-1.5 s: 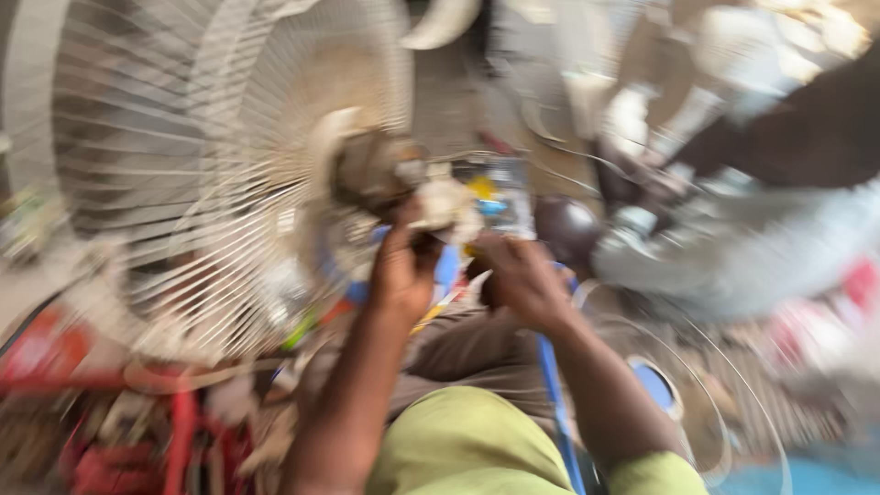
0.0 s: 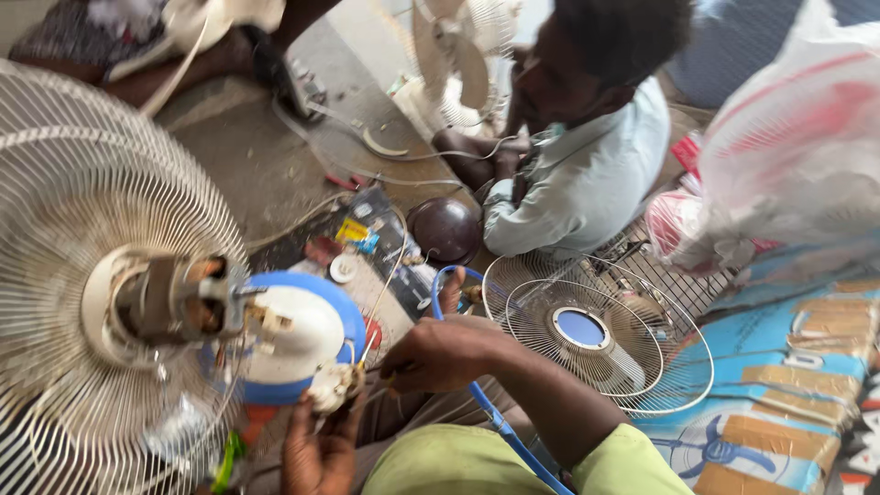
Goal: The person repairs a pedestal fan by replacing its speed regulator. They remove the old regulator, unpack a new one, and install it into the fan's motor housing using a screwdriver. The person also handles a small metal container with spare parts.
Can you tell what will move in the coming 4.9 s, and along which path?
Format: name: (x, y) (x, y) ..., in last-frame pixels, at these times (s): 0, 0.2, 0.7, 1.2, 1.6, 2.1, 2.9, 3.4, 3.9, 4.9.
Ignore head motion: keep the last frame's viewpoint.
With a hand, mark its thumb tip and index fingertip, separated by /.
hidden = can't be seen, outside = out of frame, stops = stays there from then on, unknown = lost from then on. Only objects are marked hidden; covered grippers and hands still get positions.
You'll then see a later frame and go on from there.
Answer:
old white plastic regulator: (331, 386) (259, 453) hidden hidden hidden hidden hidden hidden hidden hidden
yellow-handled screwdriver: (392, 368) (399, 337) (415, 274) (390, 276) (339, 251) (378, 283) (382, 362) (406, 291) (343, 264) hidden
plastic packet with green edge: (186, 429) (186, 429) (186, 429) (186, 429) (186, 429) (186, 429) (298, 434) (284, 379) (305, 365) (313, 373)
new black regulator with white peg: hidden hidden hidden hidden hidden hidden (328, 442) (307, 397) (318, 388) (326, 394)
left hand: (303, 394)/(320, 378) (245, 472)/(259, 441) (169, 402)/(192, 376) (157, 412)/(178, 386) outside (167, 423)/(159, 446) (286, 490)/outside (271, 384)/(284, 408) (264, 354)/(287, 384) (281, 347)/(291, 388)
right hand: (402, 386)/(392, 376) (437, 367)/(408, 356) (433, 287)/(413, 261) (384, 278)/(379, 268) (327, 268)/(326, 254) (354, 289)/(361, 293) (359, 404)/(349, 383) (422, 295)/(403, 264) (373, 281)/(337, 255) (346, 275)/(355, 321)

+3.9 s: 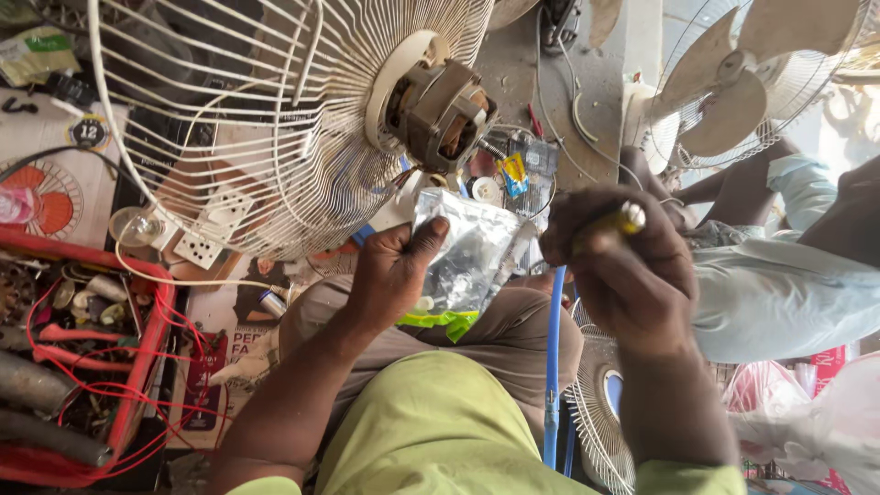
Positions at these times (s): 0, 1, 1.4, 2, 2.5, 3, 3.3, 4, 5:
yellow-handled screwdriver: (619, 220) hidden hidden (559, 260) (526, 261) (502, 268) (490, 268) (635, 205) (535, 226)
plastic packet with green edge: (463, 261) (473, 275) (479, 290) (471, 275) (456, 245) (448, 237) (442, 238) (451, 269) (392, 281)
new black regulator with white peg: (454, 286) (462, 298) (475, 313) (461, 300) (449, 263) (430, 254) (431, 264) (426, 274) (375, 284)
left hand: (440, 227)/(431, 262) (462, 233)/(436, 269) (454, 228)/(438, 265) (435, 240)/(430, 260) (459, 270)/(450, 238) (449, 259)/(429, 250) (455, 268)/(439, 257) (453, 287)/(450, 278) (394, 304)/(376, 288)
right hand: (633, 255)/(620, 209) (613, 231)/(568, 270) (642, 256)/(601, 295) (522, 265)/(522, 240) (498, 260)/(498, 257) (471, 275)/(492, 249) (460, 280)/(469, 273) (599, 181)/(603, 187) (508, 229)/(515, 224)

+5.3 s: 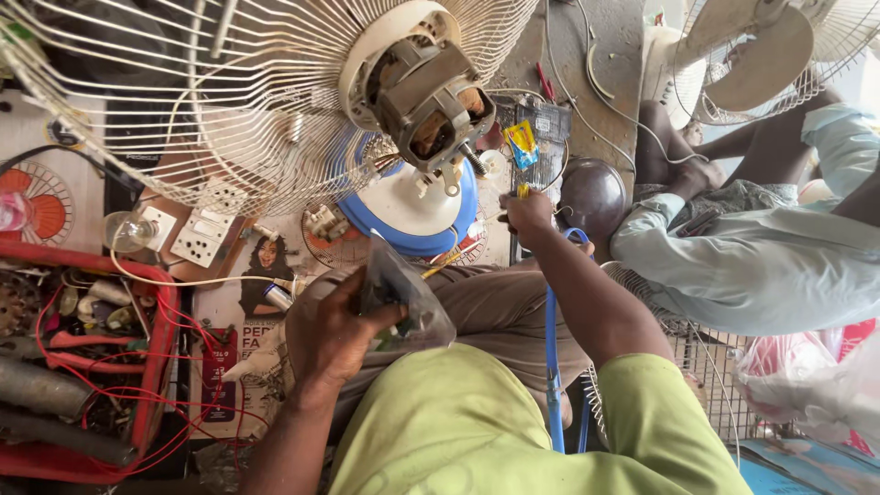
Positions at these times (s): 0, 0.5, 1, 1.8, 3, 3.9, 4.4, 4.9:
yellow-handled screwdriver: (523, 193) (514, 229) (503, 272) (519, 258) (632, 269) (533, 269) (555, 247) (550, 284)
plastic packet with green edge: (406, 296) (451, 283) (450, 276) (460, 291) (477, 282) (429, 247) (287, 367) (155, 480)
new black regulator with white peg: (388, 292) (429, 276) (432, 262) (448, 277) (454, 268) (468, 263) (497, 228) (433, 259)
left hand: (403, 312)/(393, 275) (433, 288)/(424, 261) (409, 229)/(418, 225) (452, 270)/(447, 249) (420, 251)/(439, 244) (373, 221)/(390, 231) (287, 397)/(256, 327) (420, 249)/(416, 199)
right hand: (489, 188)/(495, 189) (459, 245)/(463, 271) (471, 282)/(470, 288) (479, 271)/(483, 274) (586, 259)/(567, 255) (497, 259)/(490, 263) (529, 235)/(520, 237) (484, 296)/(497, 244)

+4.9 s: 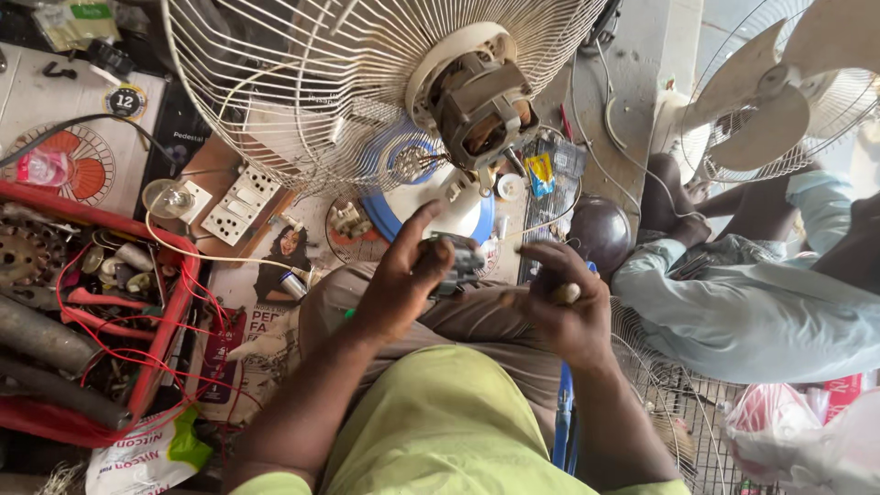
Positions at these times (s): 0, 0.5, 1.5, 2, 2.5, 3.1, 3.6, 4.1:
yellow-handled screwdriver: (567, 293) (534, 289) (550, 205) (573, 192) (602, 215) (603, 223) (528, 308) (522, 322)
new black regulator with white peg: (454, 261) (501, 269) (514, 161) (533, 150) (537, 168) (525, 170) stops
left hand: (448, 246)/(445, 204) (489, 238)/(478, 215) outside (151, 148)/(152, 171) (318, 232)/(309, 230) (313, 227)/(309, 231) (438, 288)/(438, 288) (474, 302)/(483, 301)
right hand: (503, 298)/(519, 250) (487, 305)/(503, 235) (485, 195)/(539, 152) (520, 177)/(569, 137) (537, 208)/(598, 145) (539, 221)/(593, 159) (497, 303)/(487, 281) (488, 312)/(483, 291)

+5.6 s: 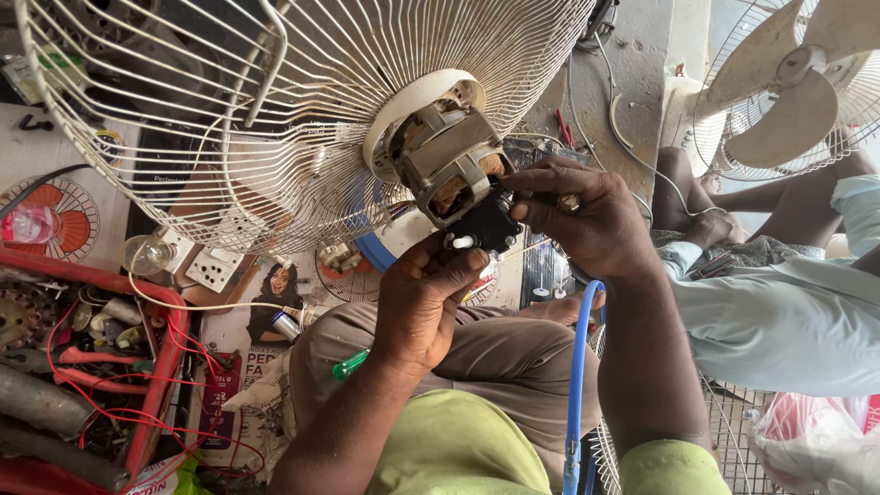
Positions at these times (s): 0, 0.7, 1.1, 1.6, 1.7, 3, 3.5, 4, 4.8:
yellow-handled screwdriver: (568, 202) (578, 201) (575, 198) (571, 200) (573, 198) (558, 206) (660, 218) (569, 266) (549, 255)
left hand: (474, 258)/(468, 231) (492, 262)/(471, 224) (479, 254)/(471, 230) (477, 242)/(473, 225) (475, 239)/(471, 219) (472, 231)/(482, 203) (465, 228)/(476, 200) (449, 227)/(468, 205) (450, 226)/(469, 206)
right hand: (514, 216)/(508, 185) (521, 211)/(527, 198) (518, 202)/(528, 191) (523, 197)/(528, 188) (524, 196)/(529, 186) (517, 180)/(515, 192) (675, 234)/(668, 222) (567, 281)/(571, 254) (540, 270)/(544, 244)

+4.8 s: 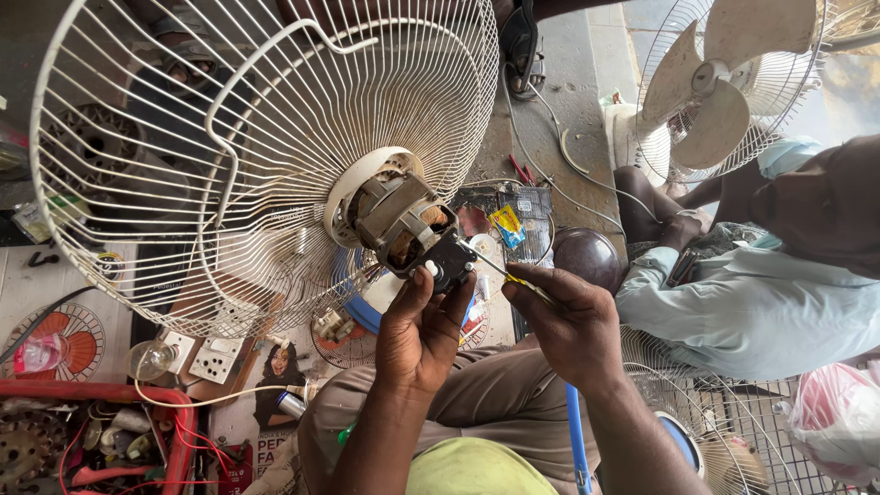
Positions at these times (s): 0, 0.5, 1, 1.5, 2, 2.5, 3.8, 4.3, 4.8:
yellow-handled screwdriver: (517, 281) (514, 276) (512, 274) (509, 277) (506, 264) (512, 278) (493, 279) (508, 278) (508, 267)
left hand: (420, 273)/(436, 252) (421, 272)/(438, 253) (422, 268)/(434, 250) (426, 270)/(435, 254) (428, 266)/(436, 254) (431, 265)/(439, 248) (411, 268)/(422, 250) (426, 262)/(436, 245) (428, 286)/(421, 268)
right hand: (511, 295)/(510, 271) (514, 288)/(509, 269) (506, 274)/(514, 255) (496, 286)/(501, 261) (511, 265)/(512, 254) (485, 298)/(495, 260) (489, 276)/(482, 284) (492, 278)/(494, 254) (496, 271)/(495, 252)

